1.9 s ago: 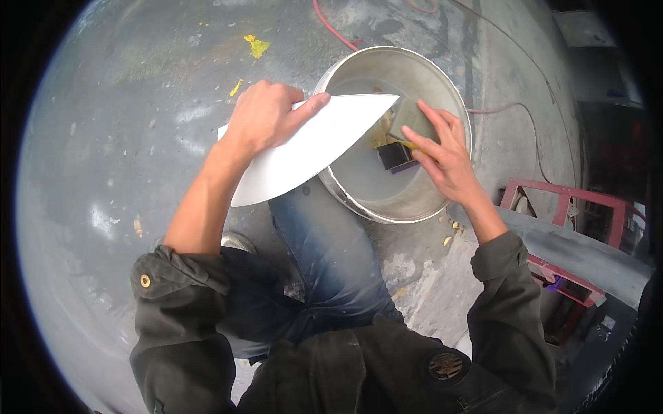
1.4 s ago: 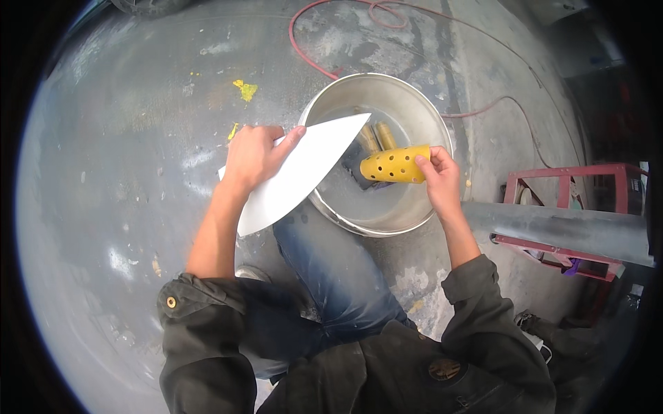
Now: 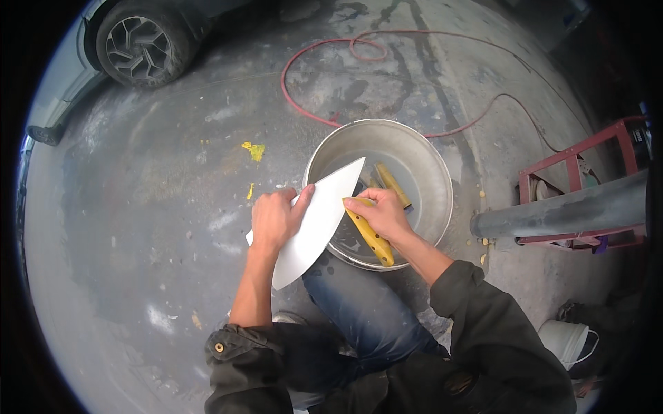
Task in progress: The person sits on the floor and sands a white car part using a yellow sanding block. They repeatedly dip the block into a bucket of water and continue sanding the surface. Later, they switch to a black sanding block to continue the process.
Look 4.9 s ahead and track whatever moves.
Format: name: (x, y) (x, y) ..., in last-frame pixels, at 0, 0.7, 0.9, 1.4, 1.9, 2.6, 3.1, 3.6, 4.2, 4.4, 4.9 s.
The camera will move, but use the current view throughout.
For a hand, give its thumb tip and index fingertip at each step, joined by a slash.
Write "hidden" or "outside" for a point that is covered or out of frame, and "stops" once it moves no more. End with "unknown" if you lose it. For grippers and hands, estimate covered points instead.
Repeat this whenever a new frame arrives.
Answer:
yellow perforated sanding pad: (370, 232) (362, 254) (361, 262) (364, 247) (366, 240) (361, 261) (386, 224) (366, 248) (365, 253) (365, 257) (369, 251)
right hand: (342, 205)/(349, 209) (336, 223)/(347, 224) (335, 228)/(345, 229) (336, 222)/(345, 225) (335, 223)/(343, 227) (331, 233)/(341, 236) (359, 193)/(365, 203) (337, 224)/(346, 230) (332, 234)/(343, 238) (332, 232)/(346, 235) (341, 218)/(347, 222)

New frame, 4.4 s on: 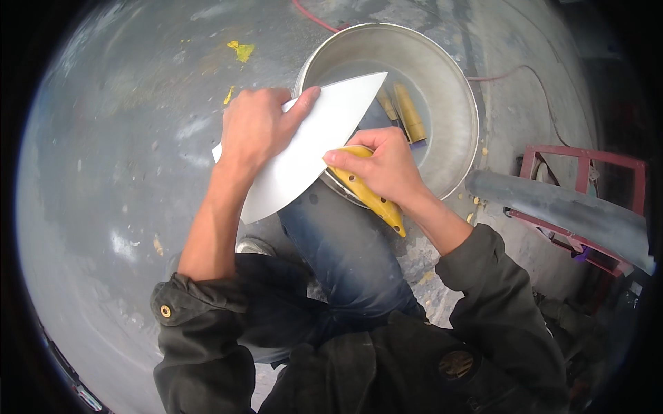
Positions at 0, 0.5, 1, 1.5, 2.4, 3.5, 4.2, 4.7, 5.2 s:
white curved car trim panel: (304, 145) (306, 143) (304, 144) (304, 143) (304, 142) (307, 139) (279, 164) stops
yellow perforated sanding pad: (368, 191) (373, 185) (374, 180) (391, 155) (371, 185) (385, 131) (361, 146) (364, 152) (366, 160)
left hand: (316, 92)/(286, 110) (317, 92)/(287, 108) (315, 92)/(284, 107) (315, 92)/(285, 110) (315, 92)/(285, 108) (303, 97)/(273, 120) (268, 135)/(238, 160) stops
right hand: (332, 151)/(347, 159) (346, 135)/(351, 142) (348, 137)/(353, 147) (362, 115)/(367, 127) (346, 138)/(355, 148) (365, 88)/(361, 103) (345, 99)/(348, 116) (342, 113)/(349, 128) (339, 122)/(349, 134)

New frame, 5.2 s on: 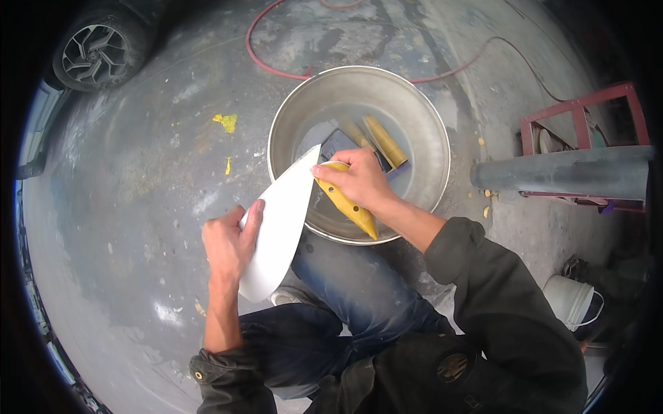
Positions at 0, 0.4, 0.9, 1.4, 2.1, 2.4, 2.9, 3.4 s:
white curved car trim panel: (277, 225) (278, 223) (280, 222) (282, 201) stops
yellow perforated sanding pad: (347, 203) (354, 188) (344, 226) (346, 208) (346, 221) (343, 221) (363, 184) (343, 210)
left hand: (260, 203)/(243, 227) (259, 202)/(243, 227) (258, 199)/(245, 221) (265, 170)/(254, 195) (272, 158)/(257, 182) stops
right hand: (313, 177)/(327, 184) (322, 150)/(329, 160) (308, 194)/(322, 196) (307, 188)/(319, 186) (308, 192)/(321, 193) (303, 202)/(315, 199) (323, 159)/(334, 165) (305, 186)/(319, 194)

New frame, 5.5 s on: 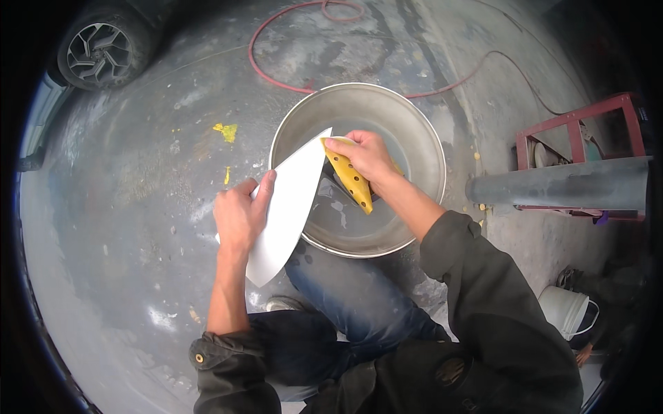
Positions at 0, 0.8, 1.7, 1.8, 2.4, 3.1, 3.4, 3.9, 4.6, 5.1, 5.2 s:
yellow perforated sanding pad: (349, 176) (347, 235) (360, 225) (361, 227) (358, 232) (355, 232) (357, 225) (358, 216) (363, 178) (359, 191) (356, 211)
left hand: (271, 175)/(257, 198) (279, 177)/(262, 198) (282, 174)/(265, 196) (283, 175)/(264, 196) (282, 174)/(267, 195) (283, 174)/(268, 195) stops
right hand: (321, 147)/(331, 160) (316, 203)/(330, 206) (324, 197)/(329, 208) (324, 200)/(329, 209) (322, 203)/(328, 209) (320, 199)/(327, 207) (325, 193)/(332, 201) (322, 193)/(330, 201) (333, 142)/(338, 154) (333, 152)/(337, 167) (326, 173)/(332, 187)

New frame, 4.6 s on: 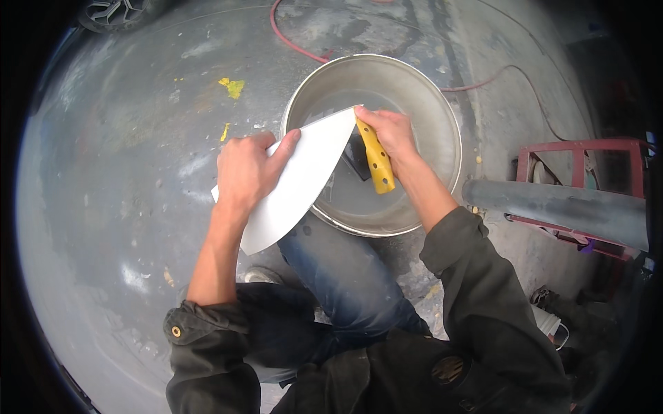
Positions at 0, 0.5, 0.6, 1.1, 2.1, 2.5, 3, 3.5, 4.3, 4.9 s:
white curved car trim panel: (293, 178) (294, 178) (297, 177) (296, 177) (282, 179) (269, 170) (229, 149) (205, 149) (167, 134) (111, 142)
yellow perforated sanding pad: (376, 155) (369, 167) (363, 187) (366, 187) (375, 197) (363, 193) (310, 203) (307, 214) (342, 196) (342, 196)
left hand: (295, 135)/(273, 152) (296, 134)/(275, 153) (297, 135)/(276, 152) (295, 135)/(276, 154) (281, 125)/(258, 152) (254, 103)/(240, 141) (181, 94)/(199, 129) (128, 112)/(161, 125) (116, 131)/(133, 128) (120, 177)/(114, 144)
right hand: (352, 112)/(353, 126) (351, 122)/(351, 139) (340, 142)/(342, 159) (328, 148)/(333, 162) (354, 154)/(357, 171) (335, 156)/(347, 160) (265, 181)/(292, 175) (266, 208)/(292, 192) (343, 164)/(345, 151) (355, 162)/(352, 150)

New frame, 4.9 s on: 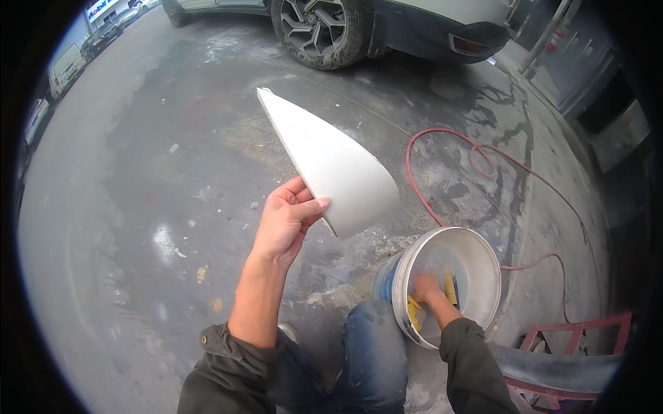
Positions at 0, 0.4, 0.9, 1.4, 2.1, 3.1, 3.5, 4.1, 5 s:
white curved car trim panel: (334, 171) (344, 165) (373, 177) (371, 185) (404, 203) (410, 208) (407, 200) (351, 194) (303, 225)
black sandpaper sheet: hidden hidden hidden hidden (477, 266) (408, 315) (400, 307) (420, 288) (442, 272)
left hand: (328, 200)/(328, 172) (334, 191)/(333, 167) (355, 188)/(352, 168) (355, 187)/(350, 172) (392, 202)/(389, 188) (396, 211)/(394, 197) (392, 207)/(389, 192) (304, 154)/(323, 150) (289, 165)/(314, 152)
right hand: (414, 292)/(415, 283) (415, 277)/(414, 271) (447, 276)/(454, 267) (396, 290)/(411, 258) (486, 265)/(484, 257) (403, 311)/(402, 300) (394, 312)/(402, 293) (424, 282)/(421, 280) (457, 265)/(458, 265)

